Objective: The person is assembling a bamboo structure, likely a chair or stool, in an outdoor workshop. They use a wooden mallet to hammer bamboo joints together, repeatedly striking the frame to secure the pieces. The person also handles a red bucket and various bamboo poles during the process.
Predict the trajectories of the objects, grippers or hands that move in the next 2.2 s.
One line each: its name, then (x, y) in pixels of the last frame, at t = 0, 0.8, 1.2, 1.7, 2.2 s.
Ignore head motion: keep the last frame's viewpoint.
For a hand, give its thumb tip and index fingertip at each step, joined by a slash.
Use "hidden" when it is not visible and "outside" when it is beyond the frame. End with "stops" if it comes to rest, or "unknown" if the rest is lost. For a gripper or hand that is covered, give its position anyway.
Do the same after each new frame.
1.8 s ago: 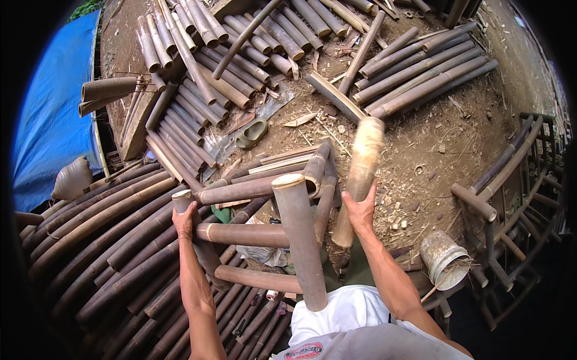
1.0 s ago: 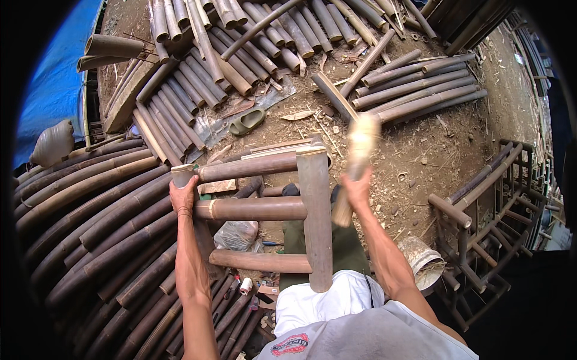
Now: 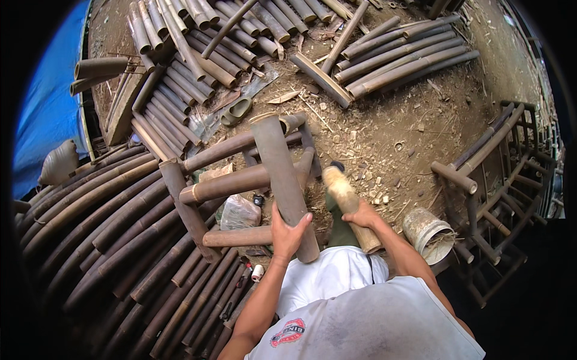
bamboo chair frame: (245, 184) (294, 156) (265, 169) (237, 187) (225, 198)
wooden club mallet: (352, 209) (325, 197) (371, 196) (348, 248) (338, 263)
left hand: (302, 216)/(278, 203) (320, 178)/(299, 175) (315, 183)/(292, 183) (305, 192)/(275, 191) (302, 199)/(274, 198)
right hand: (344, 218)/(358, 196) (334, 222)/(338, 197) (379, 222)/(383, 189) (371, 261)/(362, 234) (353, 278)/(345, 254)

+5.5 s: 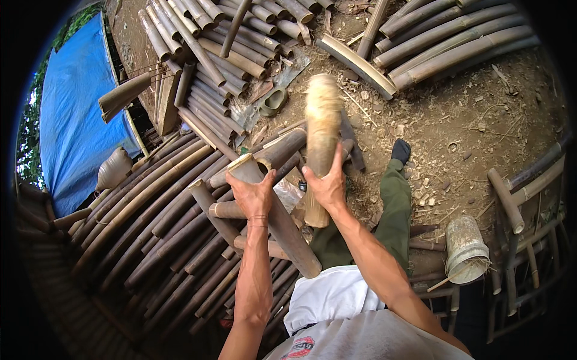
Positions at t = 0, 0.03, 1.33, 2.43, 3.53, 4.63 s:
bamboo chair frame: (266, 196) (266, 195) (251, 197) (240, 214) (248, 220) (237, 230)
wooden club mallet: (321, 148) (326, 148) (300, 162) (289, 173) (354, 239) (201, 208)
left hand: (273, 170)/(229, 170) (273, 169)/(230, 169) (260, 174)/(223, 176) (255, 180)/(218, 181) (286, 238)/(276, 227) (284, 243)/(269, 233)
right hand: (304, 171)/(339, 144) (306, 167)/(344, 144) (289, 176)/(319, 145) (281, 188)/(304, 151) (349, 252)/(365, 229) (245, 228)/(205, 201)

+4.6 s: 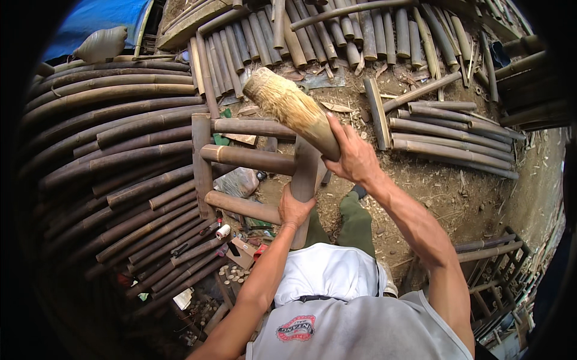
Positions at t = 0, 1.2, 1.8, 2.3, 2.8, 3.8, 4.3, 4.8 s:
bamboo chair frame: (260, 164) (269, 158) (306, 155) (282, 160) (243, 178) (249, 181) (248, 178) (244, 175)
wooden club mallet: (298, 115) (312, 185) (411, 257) (383, 200) (317, 205) (318, 171) (306, 163) (361, 207)
left hand: (315, 197)/(295, 182) (317, 204)/(296, 186) (325, 188)/(311, 175) (324, 197)/(297, 179) (304, 218)/(282, 198) (301, 220)/(286, 206) (299, 219)/(286, 207) (291, 221)/(279, 203)
right hand: (328, 161)/(331, 113) (330, 225)/(338, 187) (408, 256)/(413, 257) (384, 239)/(405, 210) (322, 236)/(338, 203) (316, 204)/(336, 171) (319, 199)/(325, 161) (350, 218)/(368, 207)

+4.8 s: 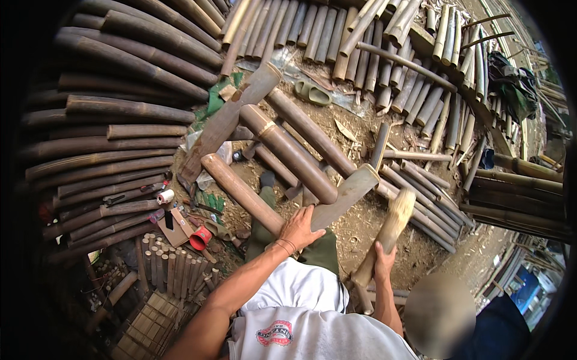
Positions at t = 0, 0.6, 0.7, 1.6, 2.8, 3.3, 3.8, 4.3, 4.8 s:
bamboo chair frame: (279, 155) (275, 148) (269, 141) (272, 153) (280, 147) (285, 147) (287, 146) (285, 136) (306, 161)
wooden club mallet: (386, 236) (343, 280) (351, 268) (260, 57) (181, 103) (204, 106) (211, 99) (289, 152) (378, 239)
left hand: (323, 230)/(311, 204) (314, 217)/(306, 195) (297, 183)/(289, 165) (257, 95)/(252, 78) (213, 145)/(216, 123) (220, 146)/(222, 132) (224, 137)/(225, 129) (222, 127)/(211, 96) (343, 231)/(326, 210)
right hand: (377, 243)/(388, 237) (330, 294)/(352, 290) (341, 271)/(357, 271) (278, 96)/(285, 56) (194, 145)/(209, 103) (208, 139)/(222, 105) (212, 130)/(230, 97) (259, 202)/(307, 182) (358, 269)/(390, 257)

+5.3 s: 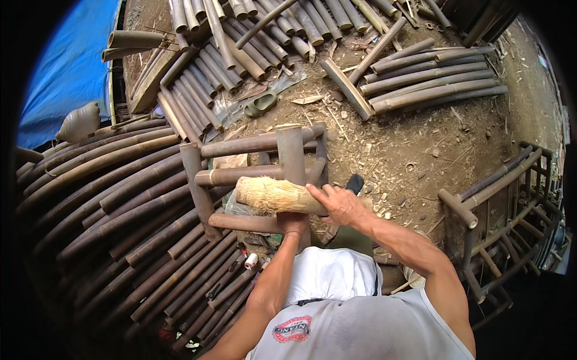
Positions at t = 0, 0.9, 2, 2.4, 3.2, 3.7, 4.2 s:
bamboo chair frame: (257, 180) (253, 174) (246, 180) (243, 185) (306, 229) (402, 228) (368, 180)
wooden club mallet: (293, 198) (286, 120) (309, 147) (350, 155) (318, 296) (295, 277) (308, 232)
left hand: (307, 203)/(295, 191) (307, 195)/(281, 189) (303, 193)/(276, 187) (302, 193)/(278, 185) (286, 229)/(287, 224) (374, 202)/(376, 205) (320, 150)/(318, 148)
right hand: (325, 220)/(309, 185) (311, 156)/(318, 117) (299, 157)/(314, 141) (337, 178)/(351, 161) (312, 299)/(317, 301) (287, 286)/(297, 288) (300, 249)/(313, 250)

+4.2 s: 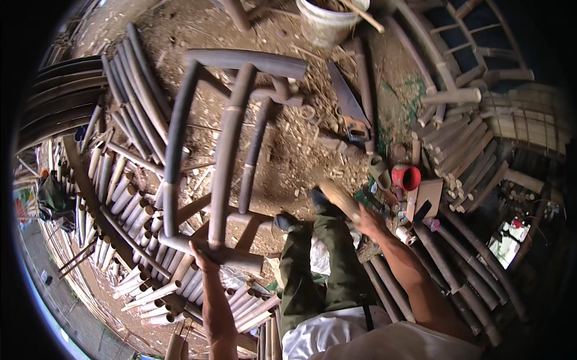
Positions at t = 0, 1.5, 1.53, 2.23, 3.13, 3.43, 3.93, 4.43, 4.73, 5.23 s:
bamboo chair frame: (230, 157) (237, 184) (234, 189) (216, 236) (223, 217) (232, 205) (231, 217) (216, 190) (203, 151) (219, 95)
wooden club mallet: (347, 204) (323, 176) stops
small red bucket: (405, 177) (351, 202) (338, 208) (197, 267) (263, 265) (297, 261) (248, 274) (288, 253) (373, 214) (416, 184)
left hand: (188, 243)/(200, 237) (215, 256)/(217, 264) (215, 257)/(216, 265) (223, 267)/(222, 275) (212, 270)/(225, 260) (226, 273)/(237, 261) (228, 273)/(239, 264) (209, 260)/(216, 253) (171, 245)/(177, 237) (122, 150)/(127, 145)
right hand: (357, 226)/(362, 204) (361, 228)/(367, 214) (349, 236)/(354, 220) (208, 278)/(196, 270) (276, 295)/(269, 288) (310, 284)/(307, 277) (261, 291)/(256, 281) (299, 275)/(302, 267) (367, 236)/(374, 233) (414, 186)/(414, 187)

